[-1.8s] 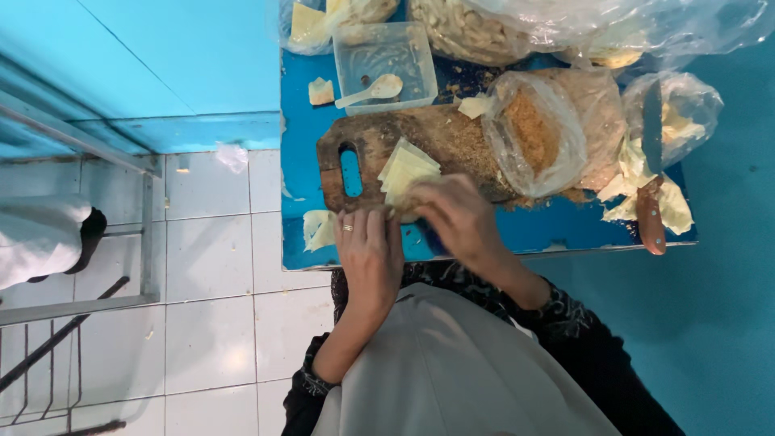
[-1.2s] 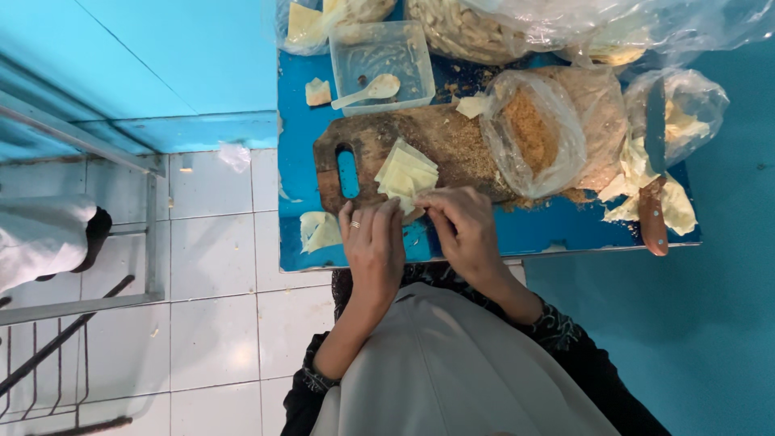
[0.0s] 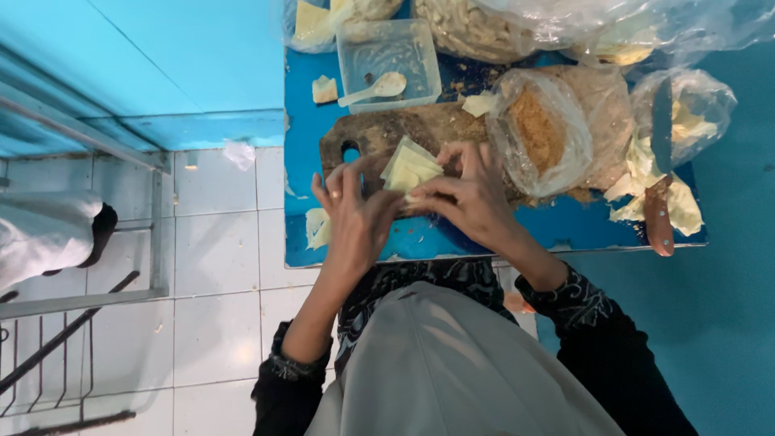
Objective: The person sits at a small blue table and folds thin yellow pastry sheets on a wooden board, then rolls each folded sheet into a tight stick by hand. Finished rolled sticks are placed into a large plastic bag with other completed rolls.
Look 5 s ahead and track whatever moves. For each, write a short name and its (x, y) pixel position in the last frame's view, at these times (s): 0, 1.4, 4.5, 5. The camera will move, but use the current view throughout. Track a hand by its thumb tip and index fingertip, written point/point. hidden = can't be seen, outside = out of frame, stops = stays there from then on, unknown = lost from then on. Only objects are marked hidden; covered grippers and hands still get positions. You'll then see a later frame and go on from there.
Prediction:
thin yellow pastry sheet: (409, 188) (392, 186) hidden (502, 182)
left hand: (398, 204)/(393, 198) (392, 209)/(385, 167) (397, 229)/(384, 217) (448, 224)/(433, 185)
right hand: (419, 202)/(420, 192) (404, 172)/(406, 159) unknown

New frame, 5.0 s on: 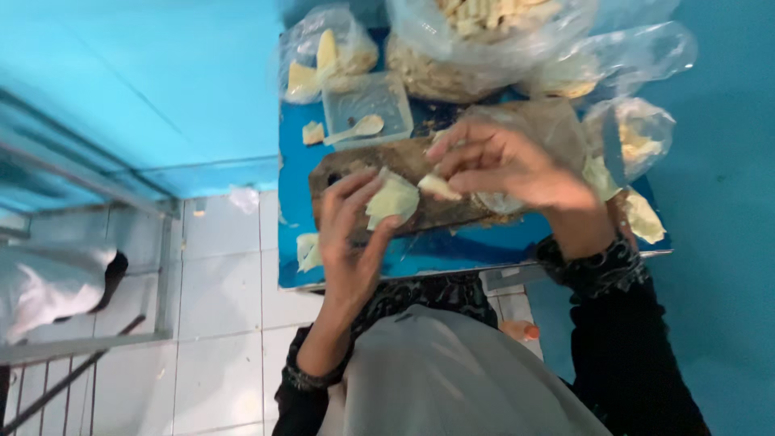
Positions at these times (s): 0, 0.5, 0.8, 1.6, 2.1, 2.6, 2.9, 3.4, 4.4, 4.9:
thin yellow pastry sheet: (438, 187) (383, 218) (389, 216) (387, 214) (388, 199) hidden hidden hidden hidden hidden
left hand: (396, 221)/(379, 189) (377, 218)/(369, 212) (375, 218)/(373, 217) (373, 212)/(371, 212) (373, 212)/(374, 200) (357, 222)/(340, 209) (365, 217)/(353, 204) (370, 214)/(360, 211) (373, 212)/(371, 209) (378, 212)/(375, 200)
right hand: (457, 185)/(438, 156) (397, 222)/(390, 205) (405, 231)/(394, 211) (405, 226)/(393, 212) (411, 197)/(399, 188) outside (509, 122)/(506, 116) (505, 177)/(496, 157) (415, 202)/(412, 195) (408, 202)/(412, 195)

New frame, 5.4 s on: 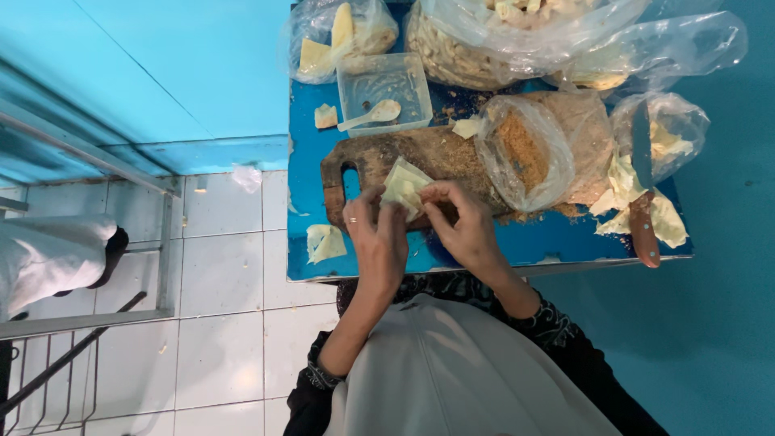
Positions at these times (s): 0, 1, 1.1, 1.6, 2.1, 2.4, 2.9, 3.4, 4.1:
left hand: (400, 213)/(396, 208) (400, 210)/(397, 204) (399, 210)/(395, 204) (398, 202)/(392, 197) (396, 198)/(389, 195) (395, 194)/(387, 191) (393, 206)/(392, 197) (390, 211)/(389, 197) (390, 215)/(386, 199)
right hand: (426, 206)/(426, 192) (414, 205)/(418, 192) (414, 206)/(418, 195) (410, 197)/(417, 188) (421, 206)/(425, 191) (421, 207)/(430, 198) (410, 199)/(413, 191) (402, 205)/(409, 192) (408, 195)/(415, 190)

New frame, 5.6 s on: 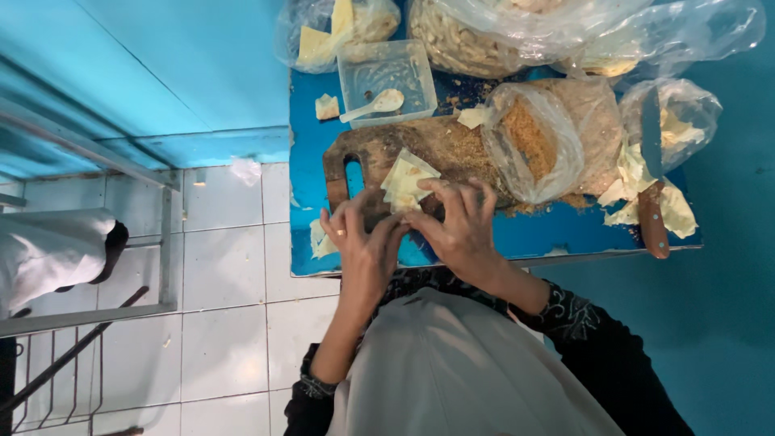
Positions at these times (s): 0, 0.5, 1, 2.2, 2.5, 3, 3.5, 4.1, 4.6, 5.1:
thin yellow pastry sheet: (404, 210) (405, 213) (407, 213) (403, 209) (400, 212) (399, 212) (397, 210) (407, 225) (393, 247) (371, 237)
left hand: (405, 230)/(397, 217) (399, 227)/(395, 220) (403, 225)/(398, 217) (399, 219)/(394, 214) (395, 222)/(390, 217) (389, 225)/(391, 216) (386, 213)/(386, 209) (407, 232)/(399, 222) (396, 261)/(392, 258) (371, 246)/(379, 246)
right hand: (413, 223)/(407, 211) (414, 221)/(415, 210) (416, 224)/(417, 210) (413, 218)/(417, 207) (408, 219)/(415, 211) (407, 217)/(412, 209) (404, 219)/(406, 206) (411, 226)/(416, 217) (433, 231)/(416, 230) (440, 208)/(423, 200)

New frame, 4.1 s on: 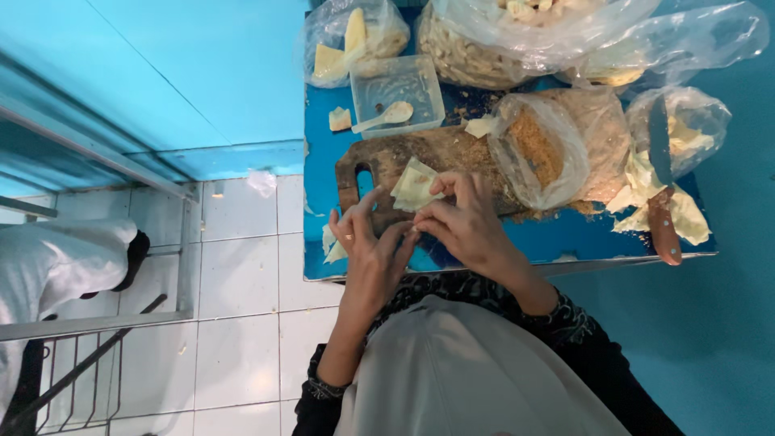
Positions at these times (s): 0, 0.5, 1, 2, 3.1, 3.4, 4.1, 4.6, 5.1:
thin yellow pastry sheet: (414, 226) (400, 245) (379, 236) (373, 222) (417, 221) (436, 233) hidden hidden hidden
left hand: (415, 234)/(407, 224) (403, 260)/(400, 257) (379, 245)/(387, 246) (367, 231)/(384, 216) (409, 226)/(426, 226) (425, 234)/(438, 244) (391, 221)/(386, 208) (411, 211)/(404, 208) (413, 206)/(405, 204)
right hand: (418, 228)/(423, 219) (438, 230)/(422, 228) (445, 209)/(428, 200) (418, 219)/(396, 215) (469, 214)/(438, 219) (468, 225)/(452, 206) unknown

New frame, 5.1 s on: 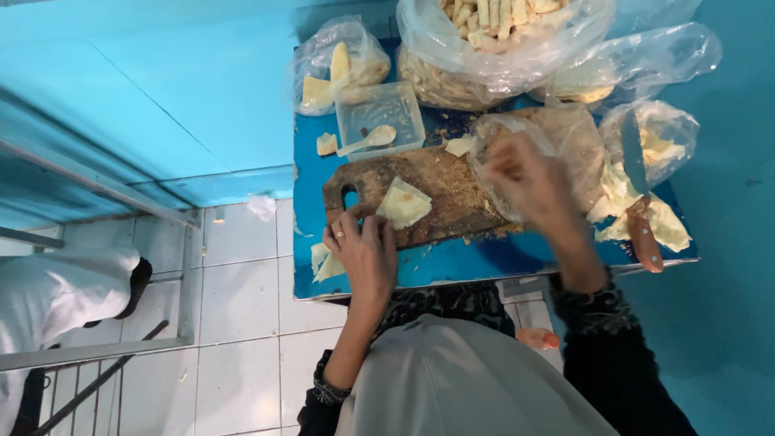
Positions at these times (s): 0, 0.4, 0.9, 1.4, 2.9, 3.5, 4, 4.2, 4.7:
thin yellow pastry sheet: (403, 205) (395, 199) (401, 204) (401, 202) (397, 202) (395, 193) stops
left hand: (388, 223)/(381, 222) (384, 222)/(380, 222) (383, 224)/(379, 222) (385, 219)/(384, 205) (379, 230)/(381, 220) (385, 215)/(380, 204) (390, 214)/(382, 207) (385, 210)/(383, 201) (384, 207)/(382, 196)
right hand: (481, 179)/(490, 159) (412, 220)/(398, 205) (428, 206)/(408, 199) (417, 211)/(424, 205) (407, 225)/(398, 210) (399, 212)/(401, 199) (400, 206)/(407, 201) (397, 208)/(400, 200) (397, 207)/(397, 194)

